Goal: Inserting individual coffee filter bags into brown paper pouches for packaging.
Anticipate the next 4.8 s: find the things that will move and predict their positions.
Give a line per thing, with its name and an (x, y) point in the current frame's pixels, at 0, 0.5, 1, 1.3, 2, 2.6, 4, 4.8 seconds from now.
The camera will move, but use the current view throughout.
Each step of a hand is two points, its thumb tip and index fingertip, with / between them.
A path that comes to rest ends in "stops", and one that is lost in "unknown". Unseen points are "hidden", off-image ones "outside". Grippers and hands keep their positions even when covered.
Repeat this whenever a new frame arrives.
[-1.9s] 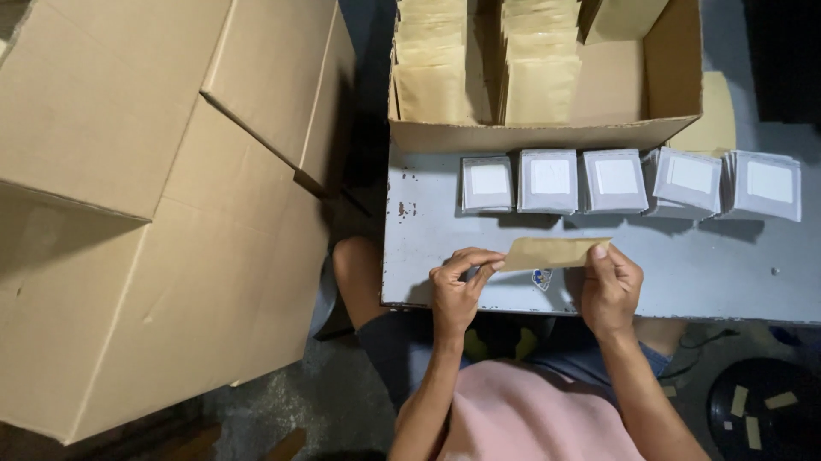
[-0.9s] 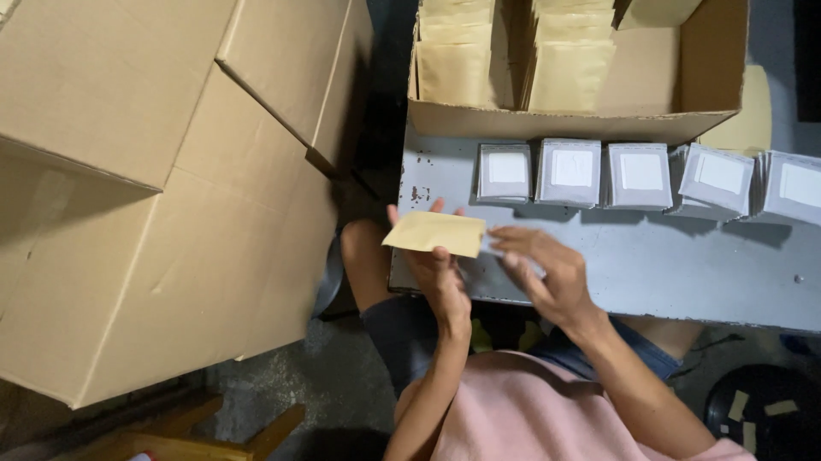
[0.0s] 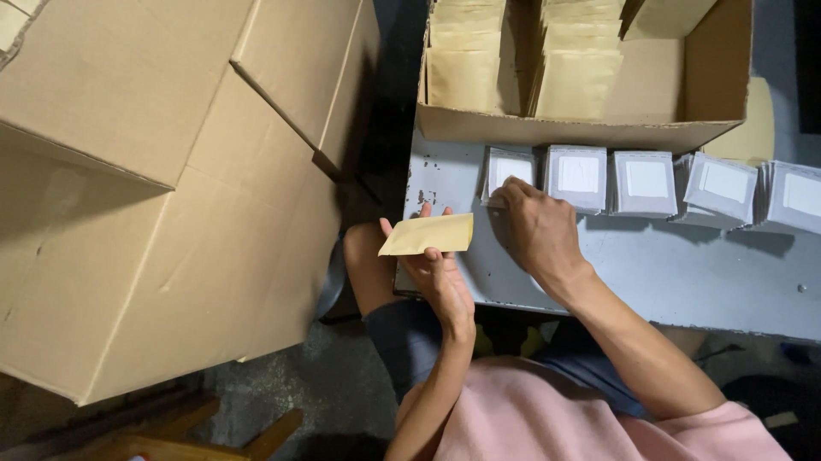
brown paper pouch: (428, 234) (444, 233) (469, 232) (485, 233) (490, 237) (500, 240) (585, 240) (582, 270)
white coffee filter bag: (511, 175) (562, 220) (569, 251) (559, 259) (551, 254) (547, 261) hidden hidden
left hand: (429, 249)/(378, 225) (444, 244)/(399, 214) (470, 222)/(421, 209) (493, 229)/(439, 210) (506, 241)/(448, 210) (525, 249)/(457, 210) (555, 275)/(549, 280) (557, 240)/(551, 247)
right hand: (511, 206)/(494, 198) (607, 226)/(603, 211) (561, 258)/(576, 253) (549, 263)/(567, 262) (553, 258)/(565, 257) (545, 263)/(559, 260) (615, 248)/(679, 215) (584, 267)/(585, 254)

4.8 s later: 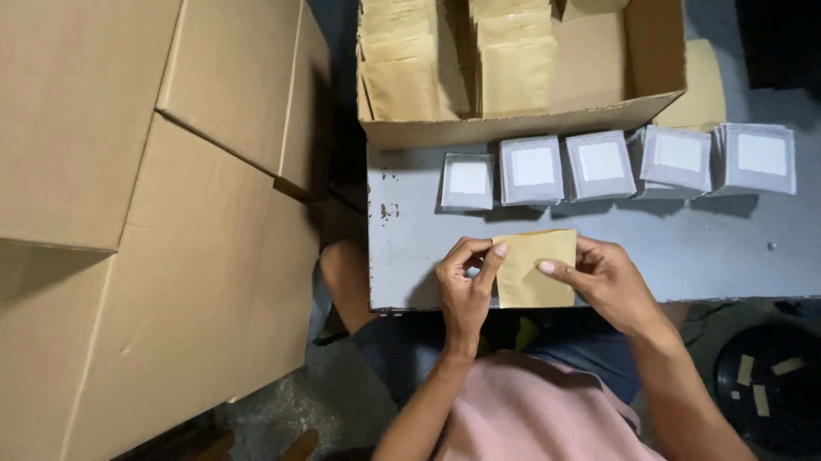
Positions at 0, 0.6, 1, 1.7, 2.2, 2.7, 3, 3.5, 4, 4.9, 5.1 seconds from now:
brown paper pouch: (535, 269) (615, 104) (633, 4) outside outside outside stops
brown paper pouch: (695, 90) (695, 90) (695, 90) (695, 90) (695, 90) (695, 90) (702, 74) outside (520, 219) (498, 251) (499, 252)
left hand: (503, 243)/(501, 250) (607, 85)/(598, 76) outside outside outside (593, 43)/outside (514, 130)/(505, 86) (504, 206)/(495, 175) (489, 236)/(491, 241) (459, 254)/(460, 258) (460, 253)/(460, 254)
right hand: (534, 266)/(534, 253) (685, 73)/(702, 62) outside outside outside (713, 97)/(759, 48) (690, 104)/(757, 49) outside (576, 225)/(577, 216) (538, 257)/(552, 242) (540, 259)/(548, 243)

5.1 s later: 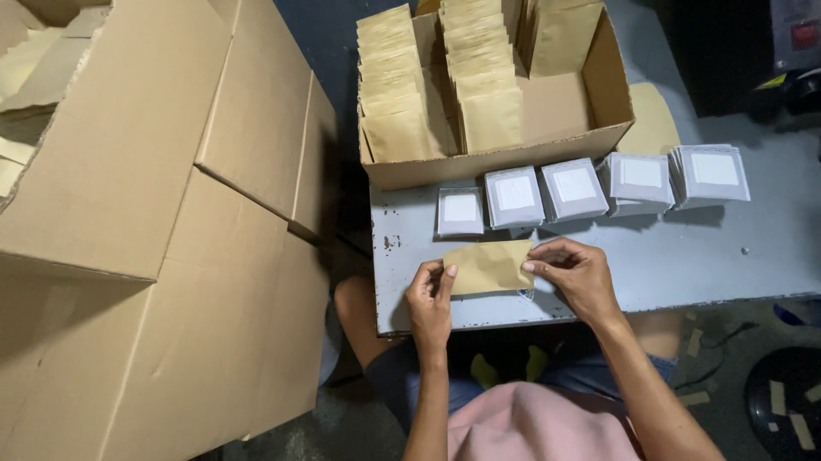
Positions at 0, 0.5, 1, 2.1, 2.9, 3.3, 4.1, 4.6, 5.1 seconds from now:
brown paper pouch: (489, 268) (491, 266) (495, 267) (500, 263) (501, 261) (507, 260) (466, 255) (443, 250) (396, 250)
left hand: (452, 267)/(453, 269) (454, 266)/(454, 270) (459, 268)/(459, 272) (458, 267)/(460, 270) (473, 274)/(460, 254) (476, 273)/(465, 254) (437, 281)/(408, 243) (444, 266)/(407, 229) (392, 254)/(363, 244)
right hand: (524, 269)/(529, 253) (524, 268)/(530, 250) (523, 269)/(533, 256) (522, 267)/(519, 264) (545, 258)/(533, 271) (552, 256)/(539, 270) (492, 298)/(485, 262) (455, 322)/(449, 269) (467, 276)/(465, 256)

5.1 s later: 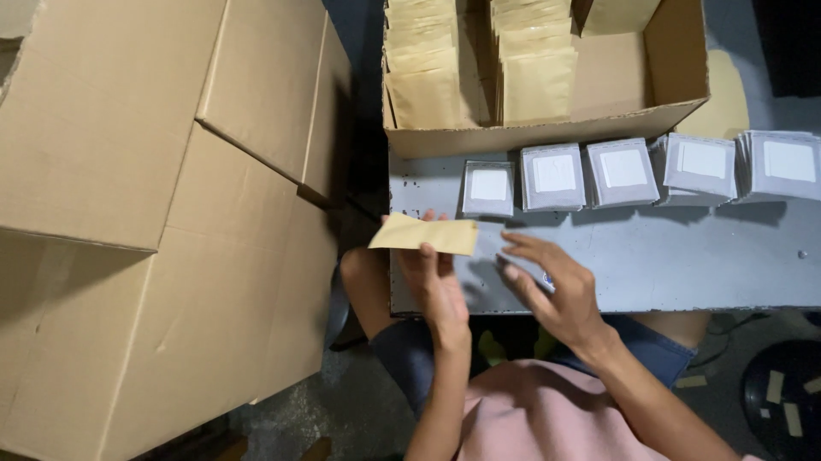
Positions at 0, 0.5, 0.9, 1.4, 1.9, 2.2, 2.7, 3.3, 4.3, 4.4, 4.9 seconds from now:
brown paper pouch: (425, 234) (399, 244) (399, 246) (408, 242) (450, 240) (455, 240) (460, 241) (472, 244) (523, 250) (539, 239) (527, 244)
white coffee filter bag: (488, 188) (488, 188) (486, 189) (523, 225) (524, 259) (547, 253) (532, 258) (517, 257) hidden hidden hidden
left hand: (422, 241)/(385, 222) (404, 251)/(362, 234) (406, 252)/(366, 230) (403, 250)/(368, 231) (432, 240)/(410, 221) (433, 238)/(420, 222) (445, 236)/(426, 225) (471, 237)/(427, 228) (465, 255)/(483, 227) (480, 243)/(479, 228) (501, 250)/(486, 229)
right hand: (505, 272)/(505, 248) (478, 227)/(464, 208) (486, 228)/(466, 217) (552, 231)/(552, 216) (529, 262)/(527, 235) (539, 262)/(560, 250) (523, 261)/(533, 251) (531, 262)/(541, 251) (524, 256)/(532, 243) (550, 242)/(558, 236) (529, 270)/(533, 234)

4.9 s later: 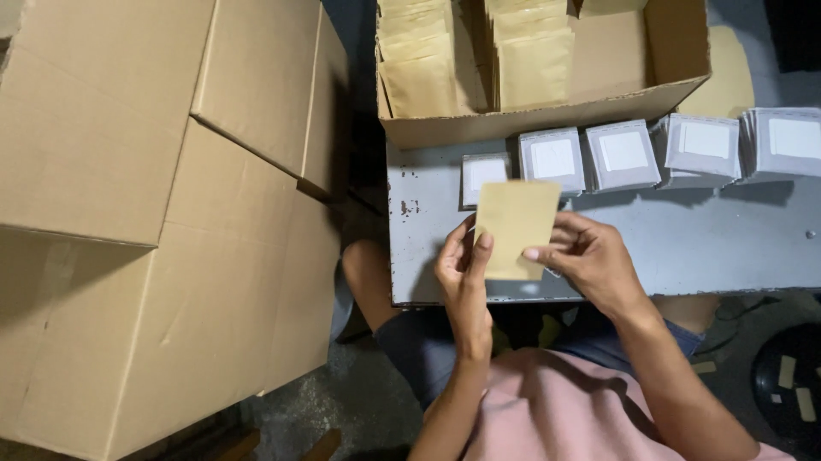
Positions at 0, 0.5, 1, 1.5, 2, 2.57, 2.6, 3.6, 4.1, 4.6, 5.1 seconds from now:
brown paper pouch: (516, 229) (510, 224) (615, 173) outside outside outside outside outside stops
brown paper pouch: (722, 73) (722, 73) (722, 73) (722, 73) (722, 73) (722, 73) (722, 73) (769, 29) (614, 175) (534, 221) (554, 249)
left hand: (494, 237)/(479, 216) (485, 213)/(489, 220) (592, 164)/(584, 160) outside outside outside outside (585, 73)/(582, 68) (591, 188)/(579, 193) (497, 218)/(504, 236) (522, 239)/(510, 216)
right hand: (523, 256)/(526, 220) (531, 265)/(525, 242) (658, 154)/(649, 152) outside outside outside outside outside (667, 178)/(674, 173) (597, 216)/(577, 209) (582, 242)/(584, 239)

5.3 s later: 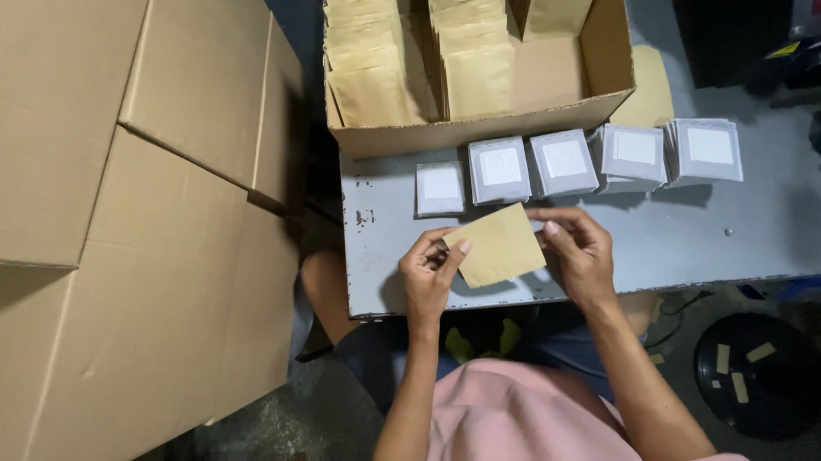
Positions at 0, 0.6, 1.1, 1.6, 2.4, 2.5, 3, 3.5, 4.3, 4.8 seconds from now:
brown paper pouch: (494, 245) (488, 235) (489, 233) (488, 234) (496, 232) (506, 235) (504, 237) (515, 235) (501, 247) (517, 244)
left hand: (466, 244)/(458, 231) (459, 240)/(453, 235) (460, 236)/(454, 235) (457, 235)/(453, 235) (466, 240)/(458, 239) (474, 242)/(466, 241) (464, 237)/(461, 235) (482, 252)/(470, 242) (468, 243)/(463, 235) (477, 263)/(463, 243)
right hand: (550, 222)/(541, 208) (520, 243)/(543, 211) (531, 232)/(542, 205) (523, 240)/(533, 225) (514, 243)/(529, 227) (519, 233)/(534, 228) (524, 244)/(521, 241) (543, 229)/(531, 226) (537, 235)/(515, 242) (556, 234)/(532, 245)

